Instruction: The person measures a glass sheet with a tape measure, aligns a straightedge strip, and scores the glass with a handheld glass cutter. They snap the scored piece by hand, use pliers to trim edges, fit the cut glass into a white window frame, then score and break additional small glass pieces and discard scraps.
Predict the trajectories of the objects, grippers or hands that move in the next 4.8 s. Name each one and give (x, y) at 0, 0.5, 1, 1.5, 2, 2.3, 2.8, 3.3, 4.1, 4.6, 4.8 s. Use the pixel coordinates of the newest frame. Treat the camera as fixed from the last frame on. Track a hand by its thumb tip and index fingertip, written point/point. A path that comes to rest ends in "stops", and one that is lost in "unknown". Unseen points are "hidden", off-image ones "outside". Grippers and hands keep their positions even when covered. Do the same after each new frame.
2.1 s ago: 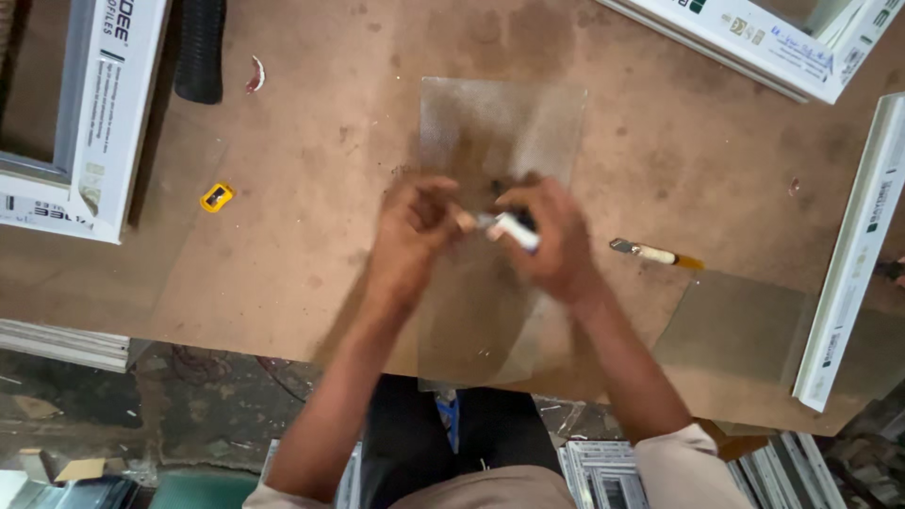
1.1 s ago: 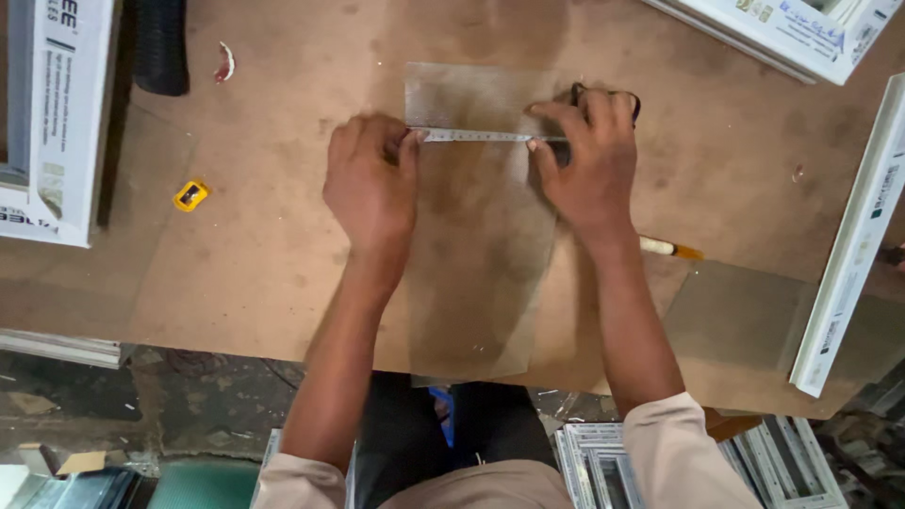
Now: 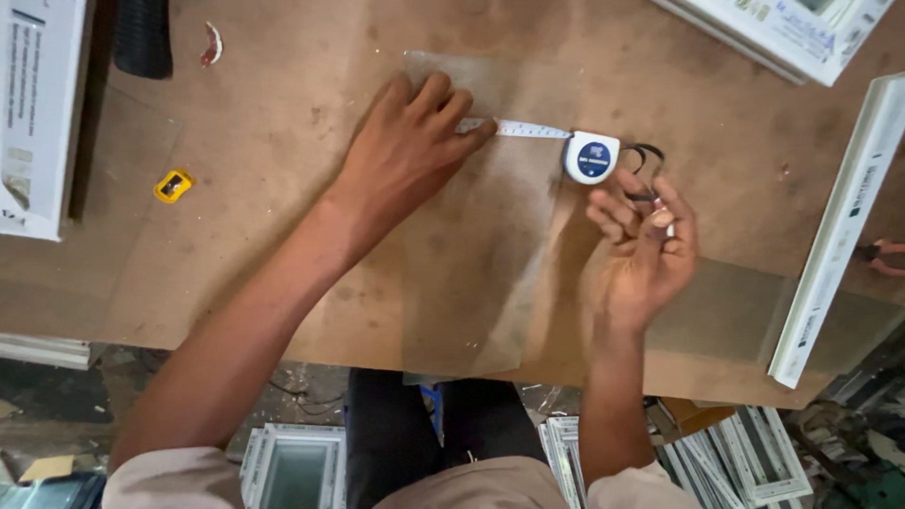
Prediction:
white and blue tape measure: (591, 157) (589, 154) (560, 130) (560, 132) (556, 134) (557, 134) (554, 134) (553, 134) (554, 132) (576, 153) (584, 161)
short white marking pencil: (669, 226) (787, 188) (526, 113) (524, 116) (523, 123) (522, 120) (521, 116) (522, 116) (524, 112) (534, 108) (611, 105)
right hand: (658, 219)/(667, 182) (774, 161)/(792, 147) (523, 116)/(517, 104) (525, 127)/(518, 107) (522, 133)/(514, 113) (524, 129)/(515, 111) (521, 124)/(513, 112) (516, 122)/(513, 113) (515, 119)/(513, 112) (534, 112)/(529, 102) (594, 107)/(593, 99)

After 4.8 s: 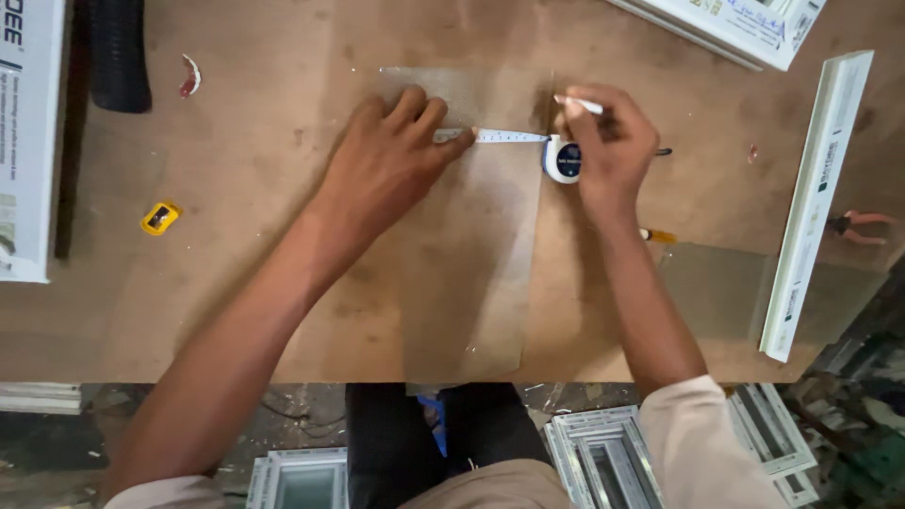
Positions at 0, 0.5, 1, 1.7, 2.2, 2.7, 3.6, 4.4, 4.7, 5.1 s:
white and blue tape measure: (563, 160) (586, 160) stops
short white marking pencil: (583, 105) (660, 118) (719, 128) (719, 128) (719, 128) hidden hidden hidden hidden hidden
clear textured glass sheet: (465, 226) (459, 227) (460, 224) (452, 211) (459, 208) stops
long white PVC straightedge strip: (814, 205) (814, 205) (808, 226) (453, 280) (449, 267) (449, 241) (447, 240) (447, 227) stops
yellow-handled glass cutter: (651, 235) (651, 235) (651, 235) (651, 235) (624, 234) (536, 306) (490, 391) stops
left hand: (429, 155)/(467, 132) (440, 308)/(436, 248) (442, 312)/(428, 248) (443, 307)/(449, 258) (458, 321)/(455, 231) (455, 309)/(451, 210) (452, 316)/(454, 210) stops
right hand: (567, 107)/(565, 100) (553, 180)/(595, 128) (758, 235)/(813, 219) (439, 307)/(461, 276) (617, 245)/(626, 223) (504, 333)/(513, 309) (476, 394)/(482, 368) (471, 383)/(478, 355) stops

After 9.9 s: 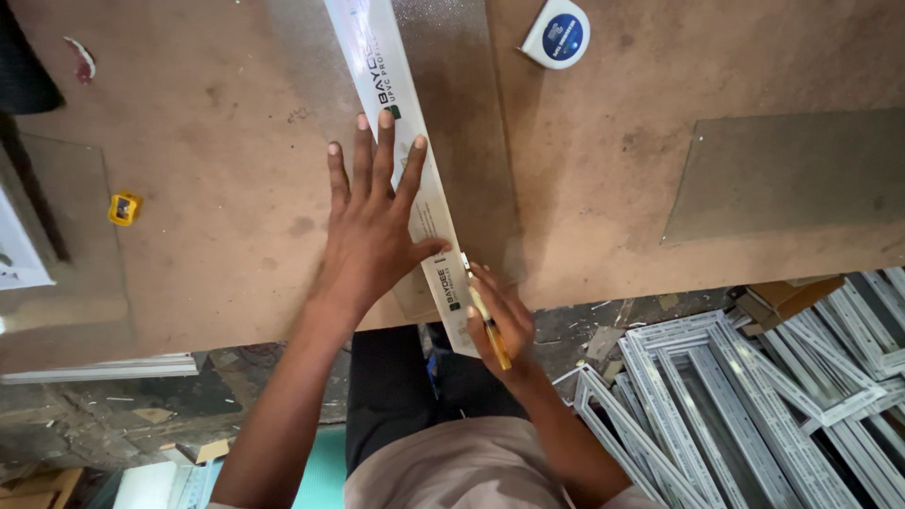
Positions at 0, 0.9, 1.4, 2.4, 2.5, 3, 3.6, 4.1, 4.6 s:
long white PVC straightedge strip: (406, 156) (406, 157) (406, 157) (403, 135) (402, 136) (403, 140) (403, 141) (403, 147) (410, 177)
yellow-handled glass cutter: (485, 314) (491, 321) (461, 202) outside outside outside (431, 102) (475, 286) (493, 358)
left hand: (447, 254)/(418, 138) (447, 255)/(419, 140) (449, 251)/(413, 135) (448, 246)/(416, 138) (446, 242)/(415, 136) (449, 246)/(414, 137) (448, 243)/(416, 141) (447, 231)/(409, 129) (448, 240)/(407, 126)
right hand: (472, 306)/(474, 276) (480, 319)/(481, 290) (442, 188)/(443, 152) outside outside outside (413, 80)/(411, 42) (461, 265)/(460, 238) (479, 337)/(478, 313)

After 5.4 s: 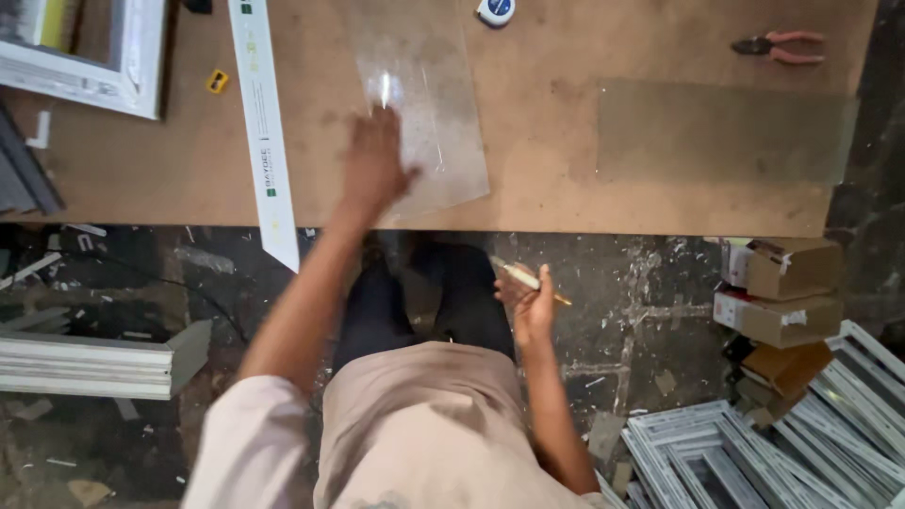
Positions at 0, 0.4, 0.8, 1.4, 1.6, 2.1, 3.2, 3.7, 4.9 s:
clear textured glass sheet: (417, 99) (410, 151) (412, 160) (407, 135) (416, 121) (421, 142) (347, 82) (379, 59) (617, 188)
yellow-handled glass cutter: (529, 280) (480, 280) (473, 272) (525, 160) (522, 145) stops
left hand: (422, 169)/(390, 101) (438, 249)/(405, 178) (438, 244)/(404, 181) (388, 205)/(406, 236) (400, 201)/(423, 249) (385, 180)/(416, 222) (357, 105)/(395, 122) (476, 110)/(470, 110) (520, 157)/(490, 148)
right hand: (549, 259)/(513, 256) (499, 248)/(459, 248) (482, 232)/(446, 239) (510, 184)/(515, 187) (483, 195)/(482, 216) (490, 152)/(492, 190) (469, 163)/(464, 155) (545, 120)/(534, 113) (743, 256)/(739, 247)

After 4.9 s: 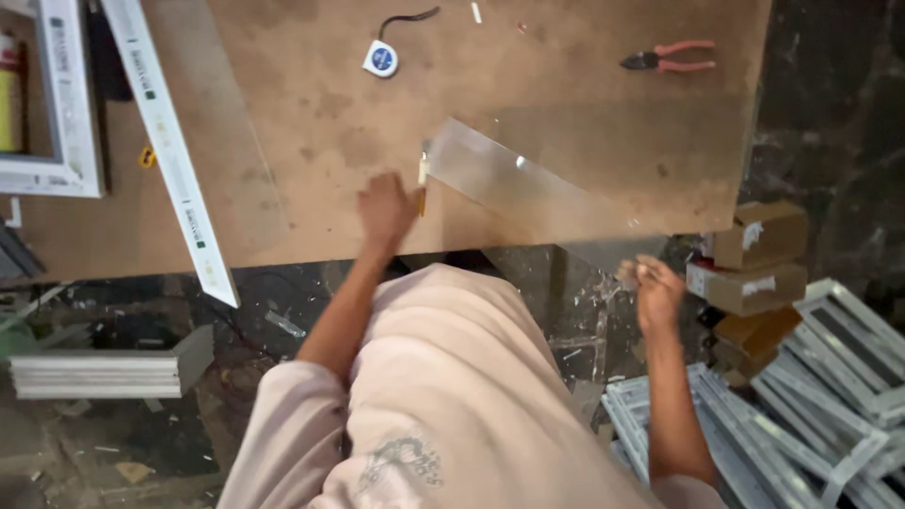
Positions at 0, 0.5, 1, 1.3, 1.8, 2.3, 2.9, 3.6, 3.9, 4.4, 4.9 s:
clear textured glass sheet: (534, 198) (513, 209) (425, 185) (408, 173) (374, 176) (356, 176) stops
long white PVC straightedge strip: (167, 141) (167, 141) (167, 141) (167, 141) (167, 141) (167, 141) (163, 124) (457, 160) (442, 152) stops
yellow-handled glass cutter: (423, 177) (311, 177) (283, 168) (253, 165) (256, 171) (351, 202) (429, 255) (500, 237) (489, 220) (489, 215) (480, 213)
left hand: (425, 189)/(397, 183) (314, 188)/(294, 181) (270, 189)/(258, 180) (240, 186)/(234, 181) (259, 200)/(260, 199) (367, 231)/(371, 238) (204, 191)/(156, 195) (469, 232)/(438, 228) (467, 213)/(457, 154) (458, 222)/(456, 157) (463, 221)/(456, 162)
right hand: (638, 260)/(636, 251) (608, 224)/(605, 218) (514, 180)/(508, 175) (489, 162)/(485, 156) (451, 160)/(445, 158) (358, 214)/(353, 191) (421, 251)/(426, 231) (496, 238)/(499, 224) (483, 227)/(489, 212) (487, 222)/(495, 212) (472, 220)/(480, 209)

